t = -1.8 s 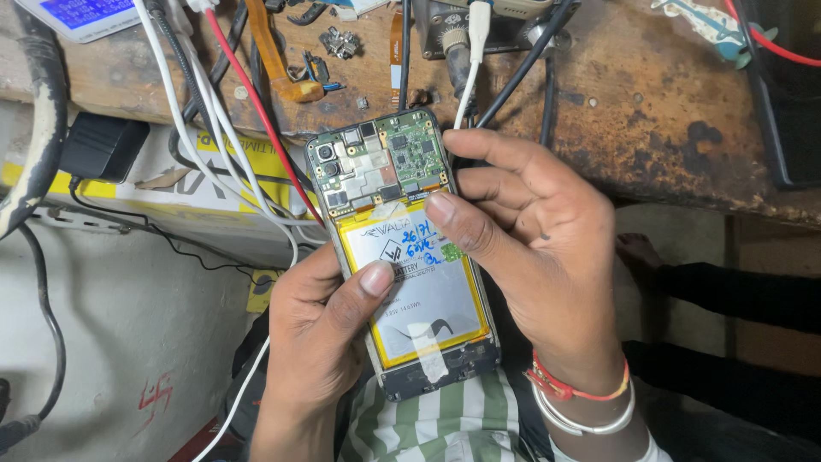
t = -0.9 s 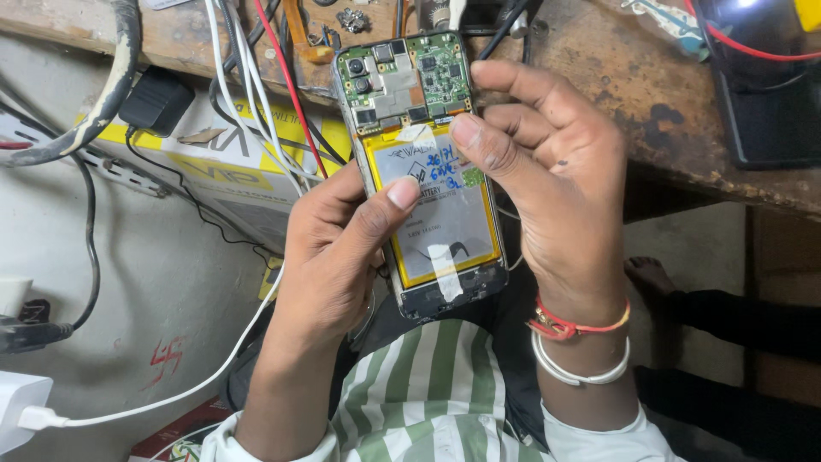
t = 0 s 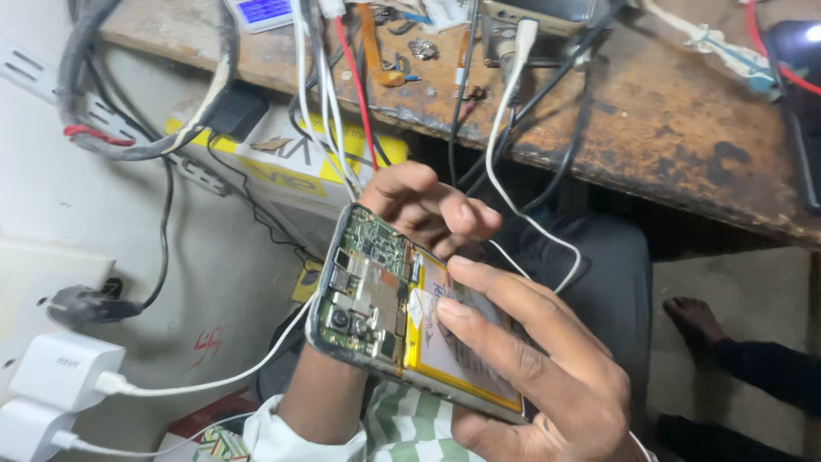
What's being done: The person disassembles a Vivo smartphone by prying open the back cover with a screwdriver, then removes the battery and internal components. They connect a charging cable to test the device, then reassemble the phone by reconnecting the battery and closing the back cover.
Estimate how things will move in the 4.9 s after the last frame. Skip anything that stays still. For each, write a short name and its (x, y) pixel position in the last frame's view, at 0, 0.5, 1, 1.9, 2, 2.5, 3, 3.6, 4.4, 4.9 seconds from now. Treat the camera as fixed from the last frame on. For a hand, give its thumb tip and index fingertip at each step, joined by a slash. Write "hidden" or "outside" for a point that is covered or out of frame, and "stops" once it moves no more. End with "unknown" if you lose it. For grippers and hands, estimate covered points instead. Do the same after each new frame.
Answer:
black Vivo smartphone with open back: (417, 314) (374, 326) (412, 259) (446, 282) (446, 277) (470, 290) (469, 283) (447, 266) (450, 266) (447, 254)
blue and black precision screwdriver: outside outside outside outside outside outside (816, 238) (638, 328) (630, 339) (632, 300)
left hand: (388, 234)/(429, 169) (323, 304)/(347, 287) (401, 258)/(398, 238) (425, 251)/(419, 242) (419, 249)/(415, 245) (437, 254)/(442, 244) (429, 243)/(437, 234) (426, 253)/(427, 239) (429, 252)/(429, 239) (449, 228)/(445, 230)
right hand: (442, 431)/(449, 302) (418, 425)/(416, 315) (451, 349)/(453, 289) (737, 214)/(749, 197) outside (797, 215)/outside (736, 270)/(763, 258) (518, 317)/(558, 285) (510, 322)/(540, 287) (521, 288)/(547, 265)

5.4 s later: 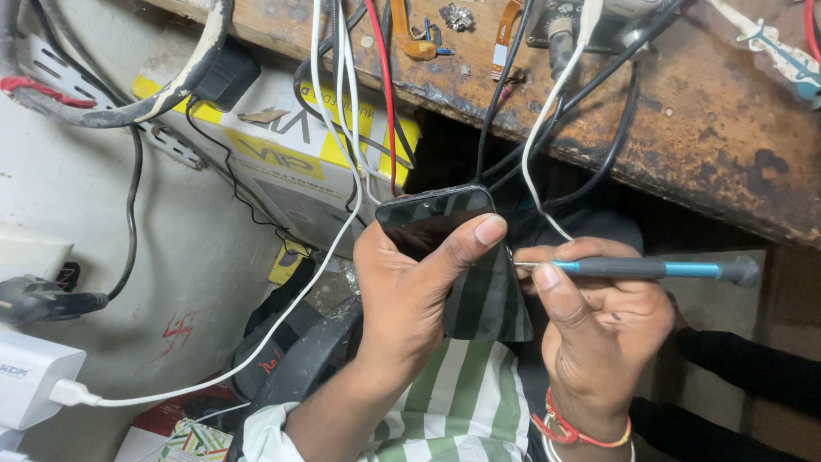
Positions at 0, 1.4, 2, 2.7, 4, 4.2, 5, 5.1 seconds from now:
black Vivo smartphone with open back: (462, 263) (451, 263) (456, 259) (442, 215) (460, 253) (469, 257) (485, 274) (484, 275)
blue and black precision screwdriver: (639, 268) (626, 261) (708, 269) (710, 100) (702, 103) (704, 109) stops
left hand: (493, 225)/(478, 229) (486, 226)/(478, 219) (481, 217)/(474, 223) (430, 191)/(438, 167) (456, 209)/(467, 199) (468, 216)/(477, 205) (491, 229)/(496, 218) (491, 229)/(496, 218)
right hand: (546, 270)/(562, 249) (540, 268)/(554, 240) (612, 248)/(636, 217) (728, 165)/(786, 145) (710, 207)/(736, 181) (710, 210)/(736, 185) (710, 203)/(726, 186) (712, 205)/(725, 186)

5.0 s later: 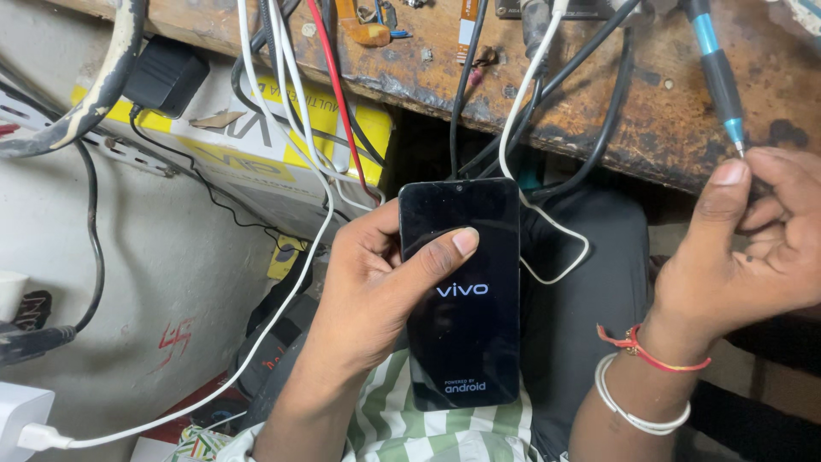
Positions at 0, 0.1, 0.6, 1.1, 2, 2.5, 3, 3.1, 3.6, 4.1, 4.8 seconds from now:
black Vivo smartphone with open back: (462, 293) (461, 294) (461, 295) (459, 295) (462, 294) (460, 293) (460, 292) (458, 292) (396, 269) (338, 251) (343, 257)
blue and black precision screwdriver: (717, 74) (716, 77) (716, 76) (714, 89) (725, 90) stops
left hand: (465, 242)/(472, 225) (466, 241)/(472, 225) (467, 241)/(475, 227) (465, 242)/(473, 229) (466, 242)/(465, 235) (467, 247)/(471, 229) (468, 247)/(470, 230) (465, 245)/(469, 227) (389, 220)/(398, 192) (320, 203)/(328, 178) (326, 208)/(332, 178)
right hand: (728, 182)/(747, 163) (730, 184)/(747, 162) (726, 188)/(747, 166) (719, 194)/(740, 169) (534, 254)/(529, 209) (528, 267)/(513, 238) (526, 264)/(513, 238) (536, 265)/(515, 239) (647, 235)/(653, 228) (440, 294)/(440, 285) (428, 312)/(424, 308)

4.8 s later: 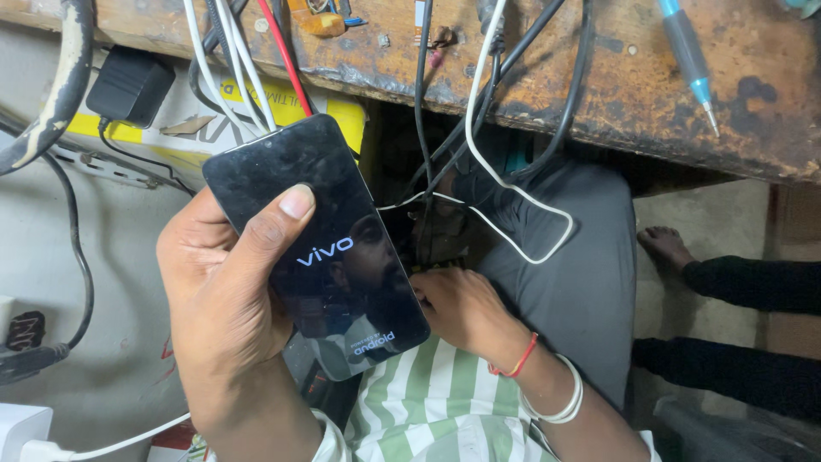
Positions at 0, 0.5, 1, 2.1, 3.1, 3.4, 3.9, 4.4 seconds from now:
black Vivo smartphone with open back: (318, 246) (301, 235) (296, 237) (332, 237) (338, 245) (341, 236) (331, 223) (327, 221)
white charging cable with green-tipped plug: hidden hidden (382, 229) (547, 240) (548, 284) (545, 289) (547, 306) (549, 312)
left hand: (296, 199)/(301, 168) (276, 183)/(287, 156) (272, 187)/(280, 156) (314, 189)/(324, 159) (318, 194)/(329, 163) (311, 183)/(321, 158) (286, 178)/(292, 157) (247, 166)/(277, 151)
right hand: (422, 300)/(418, 296) (380, 300)/(361, 265) (421, 320)/(407, 304) (449, 320)/(447, 308) outside (558, 450)/(527, 404) (454, 357)/(438, 325) (423, 369)/(438, 332)

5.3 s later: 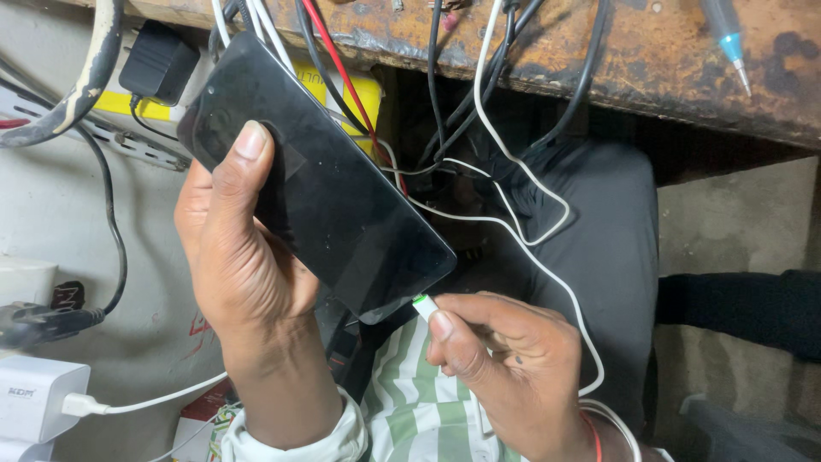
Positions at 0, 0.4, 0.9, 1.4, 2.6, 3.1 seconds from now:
black Vivo smartphone with open back: (321, 180) (317, 179) (206, 174) (57, 187) (396, 231) (395, 233)
white charging cable with green-tipped plug: (562, 285) (563, 287) (540, 266) (419, 260) (417, 361) (419, 375)
left hand: (248, 139)/(267, 110) (252, 144)/(270, 122) (139, 152)/(140, 129) (32, 195)/(26, 172) (396, 204)/(390, 188) (389, 197)/(391, 163)
right hand: (446, 325)/(429, 307) (445, 313)/(425, 309) (426, 311)/(442, 254) (466, 289)/(487, 238) (474, 292)/(481, 246) (459, 317)/(451, 290)

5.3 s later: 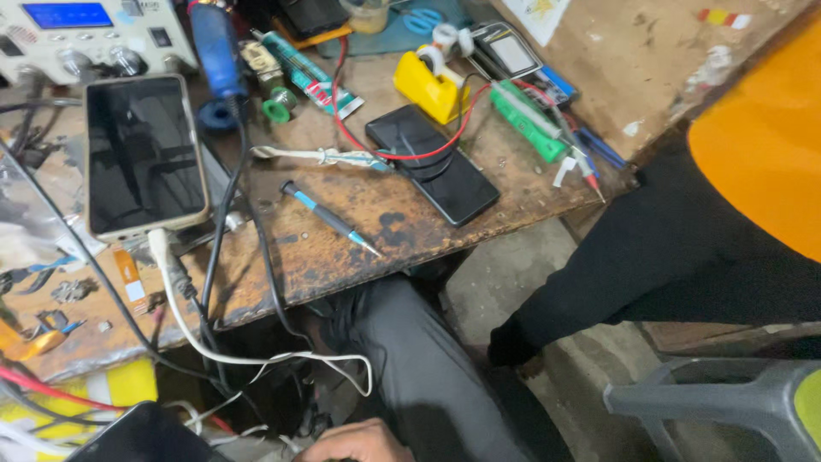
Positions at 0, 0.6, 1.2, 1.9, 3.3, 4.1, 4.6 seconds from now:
black Vivo smartphone with open back: (141, 439) outside outside outside outside outside outside
left hand: (147, 435)/(138, 404) outside/(124, 453) outside/(111, 456) outside outside/(101, 453) outside/(112, 456) outside/(118, 440)
right hand: outside outside/(281, 457) (298, 458)/(287, 448) (298, 459)/(290, 444) (298, 460)/(292, 450) outside/(288, 460) (303, 448)/(301, 442)

